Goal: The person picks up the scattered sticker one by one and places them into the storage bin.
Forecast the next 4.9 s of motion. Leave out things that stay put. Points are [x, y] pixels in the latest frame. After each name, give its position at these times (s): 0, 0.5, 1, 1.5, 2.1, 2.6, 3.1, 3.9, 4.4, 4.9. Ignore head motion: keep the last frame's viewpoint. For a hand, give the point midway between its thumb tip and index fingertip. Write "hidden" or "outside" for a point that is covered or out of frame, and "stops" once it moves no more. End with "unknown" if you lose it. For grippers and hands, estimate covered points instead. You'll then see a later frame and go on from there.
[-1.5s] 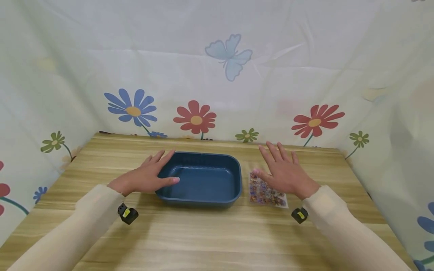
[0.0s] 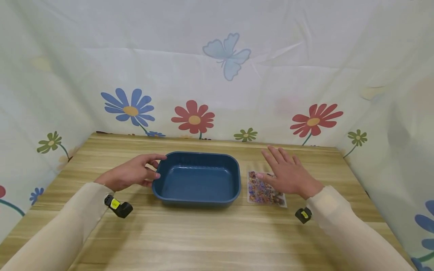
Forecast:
right hand: [255, 162] [258, 164] [260, 167] [262, 171] [262, 175] [264, 178] [265, 176] [266, 175] [268, 172] [271, 169]

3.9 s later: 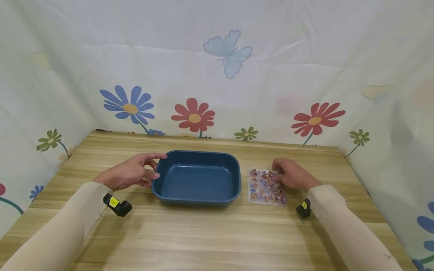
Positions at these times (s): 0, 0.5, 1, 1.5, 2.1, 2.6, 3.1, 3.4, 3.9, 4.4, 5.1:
transparent cartoon sticker sheet: [267, 186] [266, 186] [267, 185] [268, 184] [269, 182] [271, 180] [272, 178] [270, 176] [266, 175] [263, 175] [254, 174]
right hand: [267, 174] [269, 171] [272, 168] [273, 166] [273, 164] [276, 163] [275, 160] [274, 159] [270, 158] [267, 157] [260, 157]

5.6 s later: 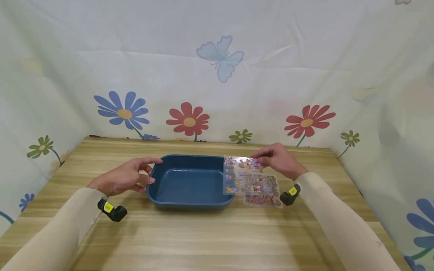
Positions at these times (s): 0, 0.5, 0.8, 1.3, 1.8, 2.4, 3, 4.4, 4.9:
transparent cartoon sticker sheet: [244, 175] [240, 176] [235, 175] [231, 175] [225, 176] [217, 175] [210, 176] [196, 181] [195, 183]
right hand: [250, 158] [247, 158] [243, 157] [239, 156] [234, 156] [226, 157] [218, 158] [204, 161] [201, 163]

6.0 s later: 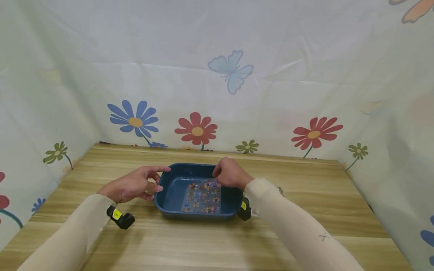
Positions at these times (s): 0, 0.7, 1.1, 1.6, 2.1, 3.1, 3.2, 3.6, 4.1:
right hand: [210, 178] [211, 178] [212, 177] [212, 177] [214, 176] [220, 172] [221, 171] [229, 169] [238, 168]

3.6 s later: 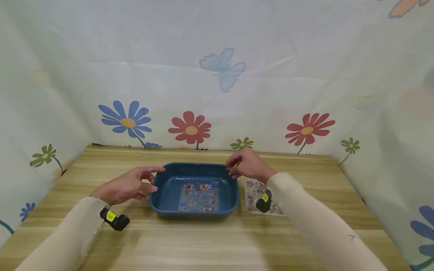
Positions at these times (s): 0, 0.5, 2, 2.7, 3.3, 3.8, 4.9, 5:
right hand: [224, 167] [233, 166] [261, 177] [263, 182] [263, 181] [265, 180] [266, 173] [266, 172]

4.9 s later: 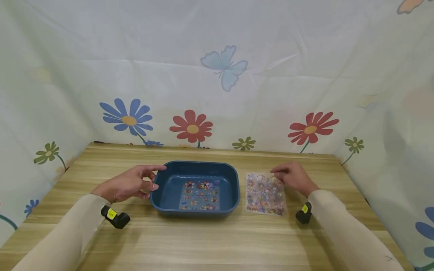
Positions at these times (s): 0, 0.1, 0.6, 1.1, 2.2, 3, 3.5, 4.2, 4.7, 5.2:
transparent cartoon sticker sheet: [265, 192] [265, 191] [266, 190] [265, 188] [251, 185] [238, 183] [228, 184] [215, 187] [207, 189] [201, 189]
right hand: [268, 172] [268, 172] [269, 171] [268, 169] [255, 166] [243, 164] [235, 163] [223, 166] [215, 168] [209, 169]

